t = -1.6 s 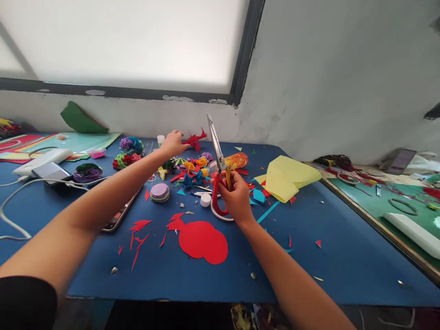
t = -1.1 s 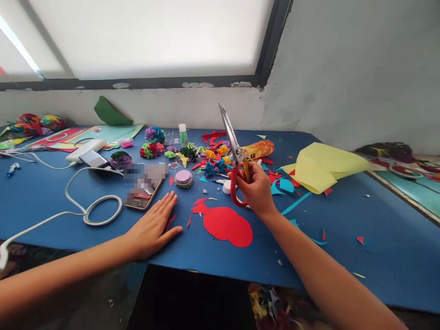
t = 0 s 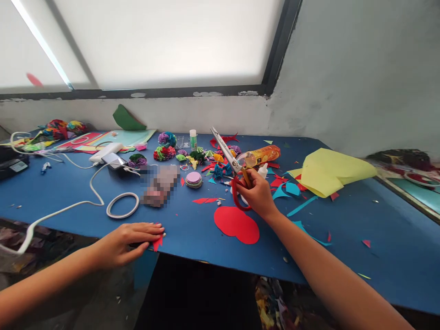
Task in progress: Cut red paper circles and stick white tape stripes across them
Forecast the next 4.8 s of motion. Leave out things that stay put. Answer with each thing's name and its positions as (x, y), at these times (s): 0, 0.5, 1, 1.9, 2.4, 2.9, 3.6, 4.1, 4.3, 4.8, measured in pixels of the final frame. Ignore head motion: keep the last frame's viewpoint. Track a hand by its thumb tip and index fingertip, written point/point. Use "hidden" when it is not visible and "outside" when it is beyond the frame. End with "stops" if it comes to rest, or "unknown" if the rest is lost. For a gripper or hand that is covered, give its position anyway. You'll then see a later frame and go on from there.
pointed red paper scrap: (158, 243) (125, 264) (81, 291) hidden hidden hidden hidden hidden hidden hidden
left hand: (146, 244)/(163, 239) (161, 251)/(178, 236) (122, 247)/(121, 239) (193, 223)/(198, 209) (185, 238)/(196, 209) (209, 201)/(209, 195) (209, 197)/(209, 191) (202, 195)/(203, 196) (202, 196)/(203, 197) (197, 197)/(193, 199)

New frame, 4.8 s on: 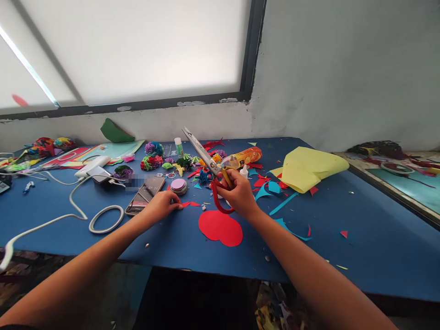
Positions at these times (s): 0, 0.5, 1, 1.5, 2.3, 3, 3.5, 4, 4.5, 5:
red-handled scissors: (216, 170) (215, 170) (216, 170) (216, 171) (216, 172) (221, 171) (222, 176) (220, 180) (216, 177) (211, 184)
small white tape piece: (203, 207) (203, 207) (203, 207) (203, 207) (203, 207) (206, 209) hidden hidden hidden (181, 181)
left hand: (183, 204)/(180, 207) (182, 206)/(181, 206) (185, 203)/(185, 207) (195, 206)/(194, 205) unknown
right hand: (212, 184)/(219, 179) (212, 185)/(219, 181) (212, 185)/(219, 180) (211, 185)/(220, 182) (212, 187)/(220, 183) (216, 182)/(218, 182) (216, 187)/(219, 183) (213, 189)/(217, 185) (207, 191)/(213, 184) (208, 207)/(213, 195)

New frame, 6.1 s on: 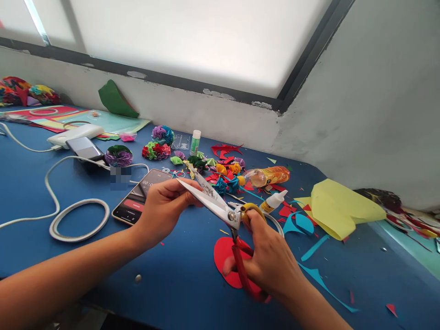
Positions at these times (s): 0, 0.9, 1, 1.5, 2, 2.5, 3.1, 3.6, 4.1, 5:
red-handled scissors: (233, 218) (236, 215) (237, 215) (239, 214) (256, 204) (251, 205) (245, 209) (237, 212) (235, 215) (235, 220)
small white tape piece: (199, 190) (206, 192) (206, 192) (203, 191) hidden hidden hidden (202, 180) (192, 184) (200, 189)
left hand: (204, 194)/(199, 192) (206, 192)/(204, 187) (206, 193)/(204, 187) (203, 192)/(205, 189) outside (132, 319)/(189, 305) (198, 227)/(204, 229) (199, 183)/(197, 177) (198, 185)/(190, 184) (201, 188)/(178, 194)
right hand: (220, 247)/(240, 224) (234, 244)/(244, 234) (231, 242)/(245, 233) (227, 238)/(244, 224) (242, 221)/(252, 217) (246, 227)/(250, 218) (238, 228)/(248, 222) (237, 241)/(241, 227) (230, 234)/(239, 224) (233, 238)/(245, 242)

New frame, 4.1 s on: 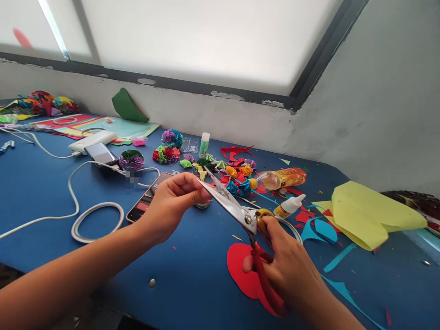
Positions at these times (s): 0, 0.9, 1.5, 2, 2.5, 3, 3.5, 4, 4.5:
small white tape piece: (206, 190) (214, 194) (207, 194) (208, 194) (212, 192) (207, 193) stops
left hand: (211, 190)/(203, 188) (215, 193)/(191, 199) (214, 194)/(189, 200) (214, 194)/(187, 205) (211, 191)/(183, 200) (213, 192)/(182, 202) (209, 195)/(179, 202) stops
right hand: (245, 240)/(254, 229) (248, 244)/(261, 250) (244, 247)/(256, 238) (245, 244)/(261, 242) (255, 250)/(264, 246) (245, 245)/(256, 235) (247, 244)/(265, 251) (253, 250)/(263, 247) (248, 250)/(259, 244)

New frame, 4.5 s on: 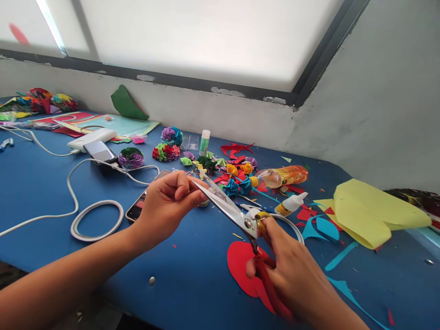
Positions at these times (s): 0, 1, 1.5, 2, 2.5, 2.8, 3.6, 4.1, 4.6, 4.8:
left hand: (205, 191)/(176, 201) (208, 190)/(176, 201) (204, 195)/(190, 202) (210, 189)/(204, 184) (208, 188)/(203, 186) (208, 187)/(192, 190) (208, 189)/(186, 192) (208, 189)/(184, 195) (208, 189)/(182, 196) (207, 190)/(180, 196)

